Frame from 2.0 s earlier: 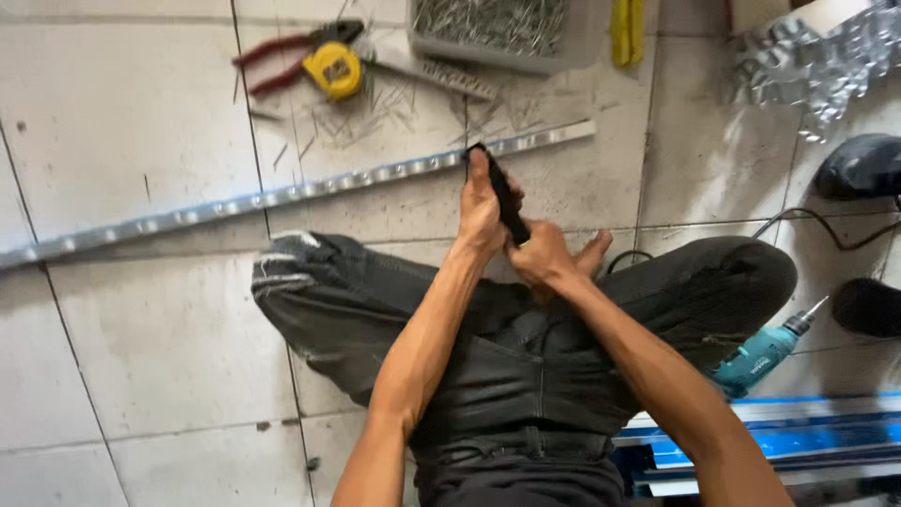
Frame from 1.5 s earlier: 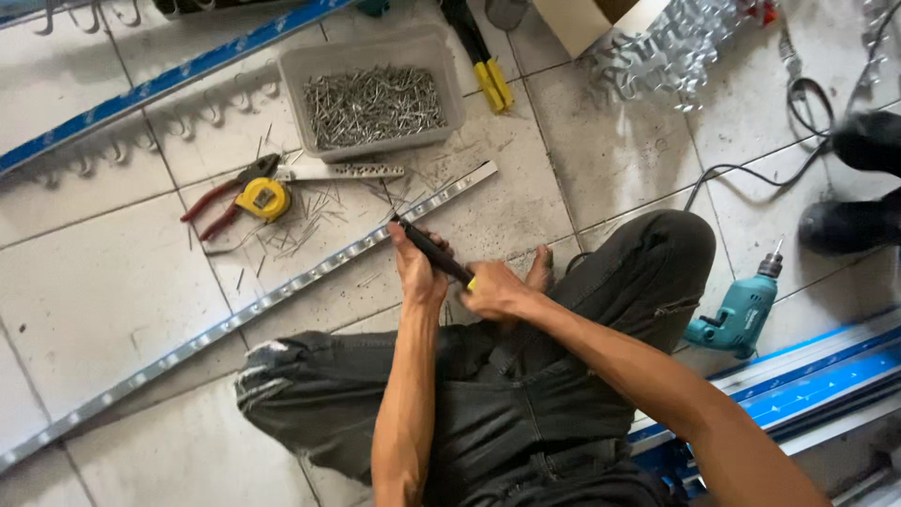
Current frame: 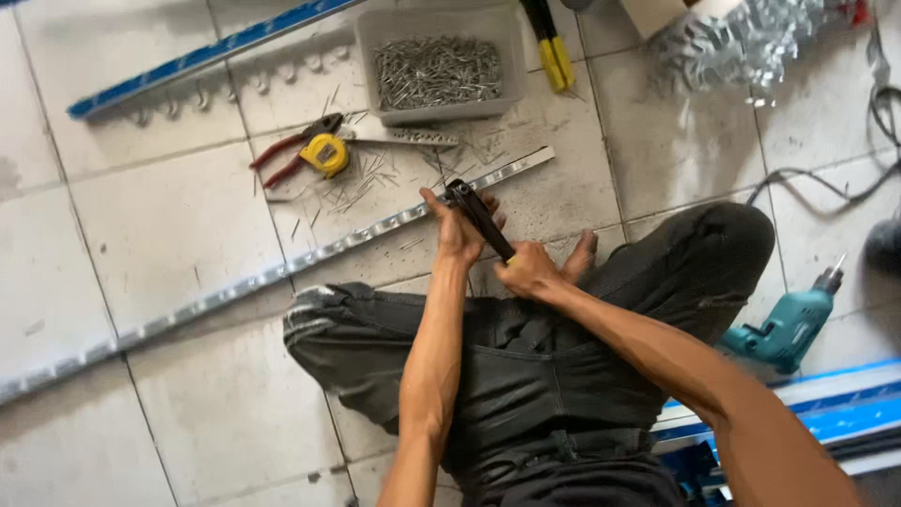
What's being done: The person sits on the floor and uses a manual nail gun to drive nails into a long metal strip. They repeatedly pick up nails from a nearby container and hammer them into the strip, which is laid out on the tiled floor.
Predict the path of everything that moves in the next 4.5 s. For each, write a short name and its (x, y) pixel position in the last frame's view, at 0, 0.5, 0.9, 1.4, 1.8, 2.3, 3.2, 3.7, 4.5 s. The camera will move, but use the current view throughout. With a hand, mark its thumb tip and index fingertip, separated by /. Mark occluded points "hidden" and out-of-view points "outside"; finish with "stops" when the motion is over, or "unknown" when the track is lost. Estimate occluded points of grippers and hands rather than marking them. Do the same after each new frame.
black rivet gun with yellow handles: (487, 228) (470, 211) (488, 263) (485, 255) (507, 291) (551, 278) (519, 210) (501, 203) (486, 228)
long metal hook strip with blue film: (268, 277) (268, 277) (268, 277) (268, 277) (268, 277) (268, 277) (282, 265) (273, 263) (257, 264)
small metal rivet: hidden hidden hidden (517, 187) (559, 265) hidden hidden hidden hidden
left hand: (419, 193)/(482, 193) (482, 215)/(470, 216) (506, 270)/(485, 264) (501, 278)/(478, 256) (526, 303)/(503, 289) (589, 251)/(564, 237) (467, 195)/(462, 187) (454, 201)/(450, 192) (436, 181)/(470, 199)
right hand: (492, 264)/(505, 264) (502, 220)/(529, 273) (432, 89)/(437, 88) (511, 199)/(517, 186) (565, 252)/(567, 253) (532, 311)/(523, 293) (511, 219)/(517, 202) (512, 224)/(505, 198) (493, 262)/(504, 256)

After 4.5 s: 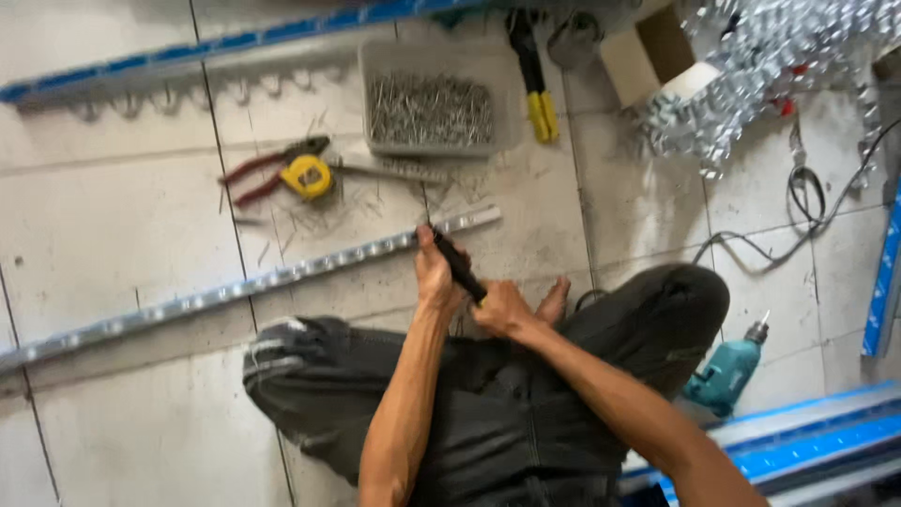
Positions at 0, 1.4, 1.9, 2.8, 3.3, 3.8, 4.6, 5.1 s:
black rivet gun with yellow handles: (462, 272) (464, 277) (470, 284) (480, 281) (462, 301) (470, 338) (471, 359) (537, 344)
small metal rivet: hidden hidden hidden hidden hidden hidden (525, 352) (486, 302)
left hand: (419, 223)/(451, 244) (420, 232)/(455, 251) (424, 235)/(457, 254) (488, 289)/(473, 280) (483, 311)/(461, 311) (501, 349)/(471, 343) (502, 365)/(488, 347) (564, 358)/(536, 313)
right hand: (465, 305)/(475, 299) (469, 311)/(479, 307) (474, 324)/(485, 309) (518, 334)/(533, 350) (412, 139)/(411, 136) (526, 294)/(519, 292) (527, 349)/(530, 347) (517, 384)/(501, 367)

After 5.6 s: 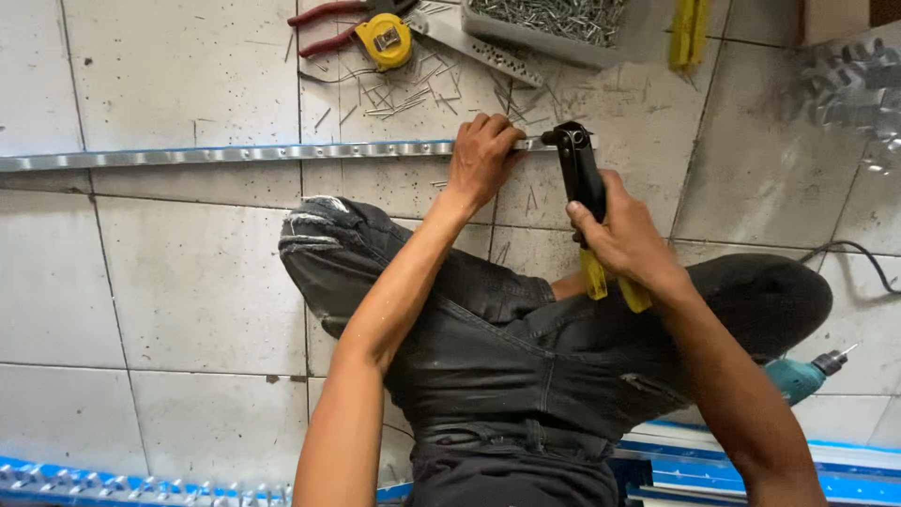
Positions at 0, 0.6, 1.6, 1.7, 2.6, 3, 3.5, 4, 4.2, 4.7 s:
black rivet gun with yellow handles: (587, 197) (556, 173) (528, 176) (525, 180) (525, 205) (522, 193) (518, 196) (529, 203) (534, 204) (579, 239)
long metal hook strip with blue film: (253, 154) (253, 151) (231, 164) stops
left hand: (521, 154)/(522, 140) (504, 144)/(506, 136) (467, 142)/(469, 100) (476, 149)/(467, 135) (485, 134)/(517, 164) (478, 130)/(521, 160) (483, 134)/(520, 160) (494, 143)/(529, 171) (472, 136)/(539, 164) (598, 178)/(600, 208)
right hand: (571, 206)/(585, 186) (563, 203)/(564, 174) (516, 193)/(521, 142) (507, 197)/(524, 130) (518, 238)/(546, 211) (519, 238)/(533, 235) (508, 234)/(522, 232) (522, 248)/(533, 243) (523, 243)/(535, 242) (556, 278)/(590, 280)

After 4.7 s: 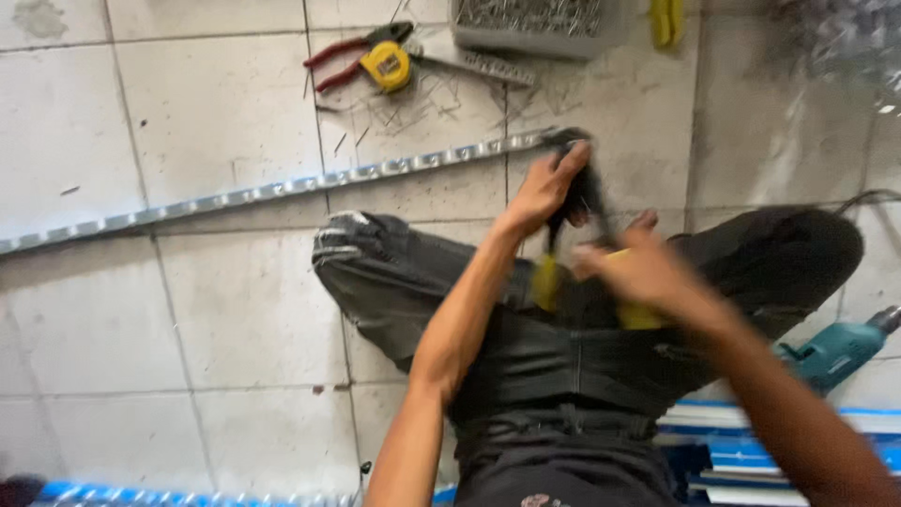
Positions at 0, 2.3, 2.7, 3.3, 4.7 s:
black rivet gun with yellow handles: (580, 211) (657, 374) (666, 380) (674, 358) (685, 397)
long metal hook strip with blue film: outside outside outside outside (675, 168)
right hand: (562, 249)/(599, 252) (684, 293)/(701, 322) (681, 301)/(698, 329) (692, 296)/(705, 327) (642, 183)/(624, 164)

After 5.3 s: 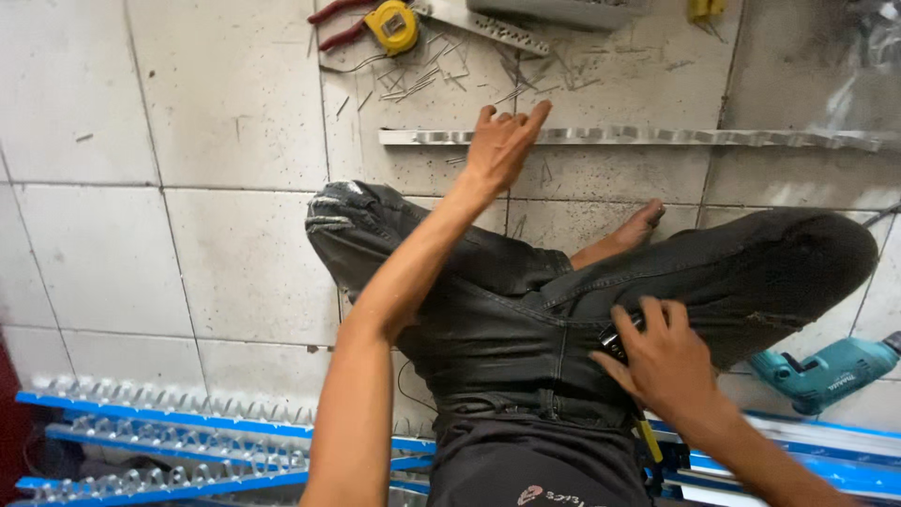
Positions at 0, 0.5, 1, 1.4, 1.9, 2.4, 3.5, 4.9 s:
black rivet gun with yellow handles: (636, 373) (596, 336) (492, 237) (426, 261) (455, 273) (467, 272) (504, 168) (489, 154)
long metal hook strip with blue film: (704, 137) (696, 141) (696, 141) (696, 141) (696, 141) (696, 141) (695, 132) (746, 130)
small metal rivet: hidden hidden hidden hidden (481, 235) (488, 261) (444, 131) hidden
left hand: (515, 134)/(543, 106) (591, 345)/(611, 308) (523, 237)/(504, 207) (459, 258)/(440, 231) (473, 292)/(439, 284) (484, 283)/(455, 272) (455, 113)/(462, 123) (458, 134)/(470, 143)
right hand: (592, 362)/(613, 308) (636, 308)/(622, 270) outside outside (482, 247)/(480, 226) (491, 270)/(486, 252) (496, 180)/(503, 157) (480, 185)/(484, 111)

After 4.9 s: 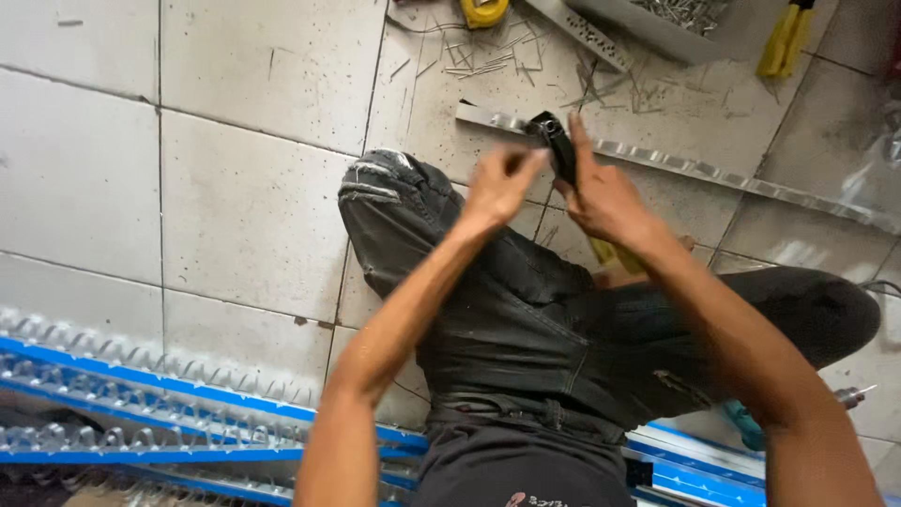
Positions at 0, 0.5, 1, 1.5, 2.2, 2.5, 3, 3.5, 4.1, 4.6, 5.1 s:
black rivet gun with yellow handles: (569, 169) (559, 186) (557, 191) (567, 198) (562, 195) (558, 190) (591, 214) (627, 237) (586, 237) (576, 262) (635, 294)
small metal rivet: hidden hidden hidden hidden hidden hidden hidden hidden (723, 5) (704, 293) (579, 238)
left hand: (539, 141)/(537, 151) (532, 130)/(564, 164) (514, 135)/(554, 157) (516, 137)/(557, 157) (514, 136)/(556, 157) (496, 133)/(563, 144) (607, 171)/(611, 181) (638, 258)/(621, 243) (609, 262)/(584, 245) (585, 283)/(567, 256) (667, 318)/(657, 258)
right hand: (548, 198)/(571, 125) (551, 224)/(565, 220) (548, 232)/(562, 228) (558, 228)/(584, 213) (545, 248)/(577, 224) (554, 231)/(566, 231) (569, 250)/(586, 276) outside (723, 3)/(729, 8) (713, 277)/(727, 280) (603, 352)/(638, 256)

